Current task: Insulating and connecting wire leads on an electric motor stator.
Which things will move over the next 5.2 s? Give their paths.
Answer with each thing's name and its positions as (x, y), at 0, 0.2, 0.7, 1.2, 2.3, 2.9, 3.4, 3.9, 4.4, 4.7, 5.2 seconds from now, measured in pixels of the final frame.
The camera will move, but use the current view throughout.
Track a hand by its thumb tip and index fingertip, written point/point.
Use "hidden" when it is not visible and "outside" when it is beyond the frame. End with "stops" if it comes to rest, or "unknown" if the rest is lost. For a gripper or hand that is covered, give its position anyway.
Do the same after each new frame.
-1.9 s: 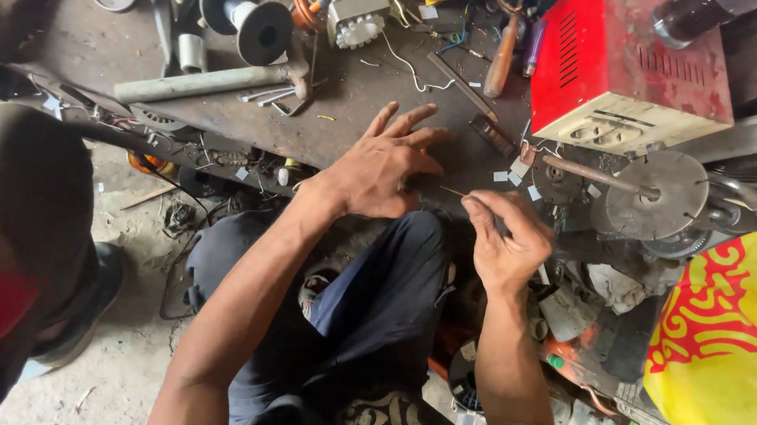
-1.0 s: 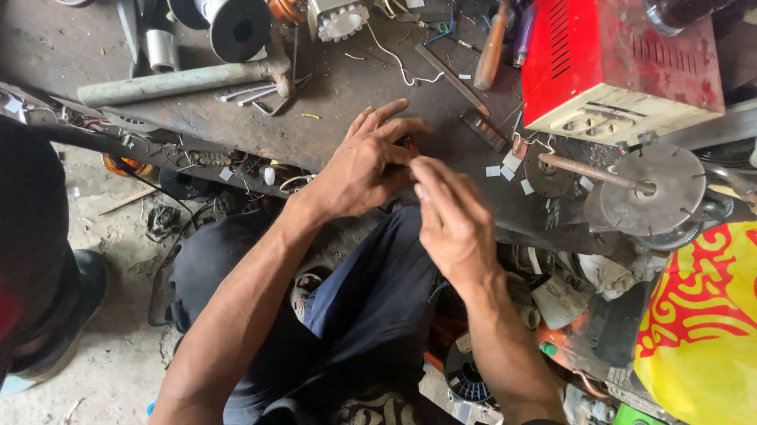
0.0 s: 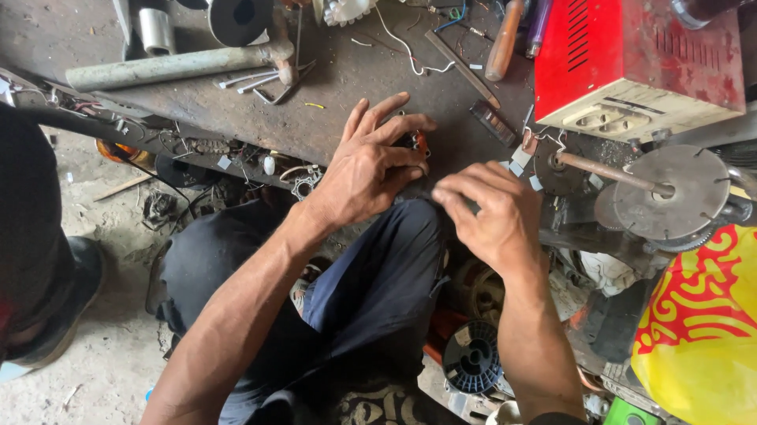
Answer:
small copper-wound motor stator: (407, 145) (410, 142) (405, 139) (404, 143) (401, 142) (400, 141) (399, 139) (391, 144) stops
left hand: (423, 176)/(426, 172) (422, 176)/(429, 172) (424, 173)/(423, 170) (426, 173)/(422, 170) (424, 176)/(421, 173) (414, 179)/(423, 173) (414, 181)/(424, 170) (358, 176)/(370, 143) (330, 166)/(329, 127) (358, 184)/(350, 177) (366, 226)/(367, 222)
right hand: (439, 187)/(437, 188) (448, 164)/(443, 164) (423, 181)/(418, 183) (427, 182)/(424, 182) (421, 186)/(419, 190) (440, 178)/(432, 180) (448, 185)/(455, 166) (446, 176)/(446, 174) (464, 175)/(477, 160) (400, 204)/(432, 207) (378, 200)/(406, 190)

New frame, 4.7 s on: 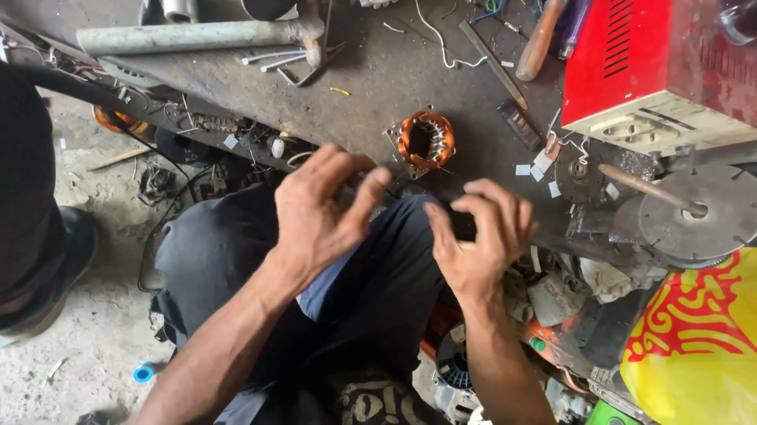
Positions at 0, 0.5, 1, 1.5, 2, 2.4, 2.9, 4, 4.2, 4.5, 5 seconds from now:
left hand: (386, 176)/(377, 168) (386, 220)/(386, 215) (417, 242)/(421, 241) (412, 208)/(425, 193) (444, 183)/(447, 174) (443, 182)/(449, 173) (434, 181)/(438, 172) (424, 177)/(437, 166) (423, 176)/(434, 166) stops
right hand: (426, 200)/(458, 205) (402, 193)/(430, 185) (410, 182)/(442, 164) (457, 214)/(462, 206) (547, 237)/(558, 219) (455, 308)/(471, 290) (447, 194)/(457, 160) (439, 171)/(437, 163) (450, 171)/(445, 168) (449, 164)/(449, 168) (434, 169)/(431, 170)

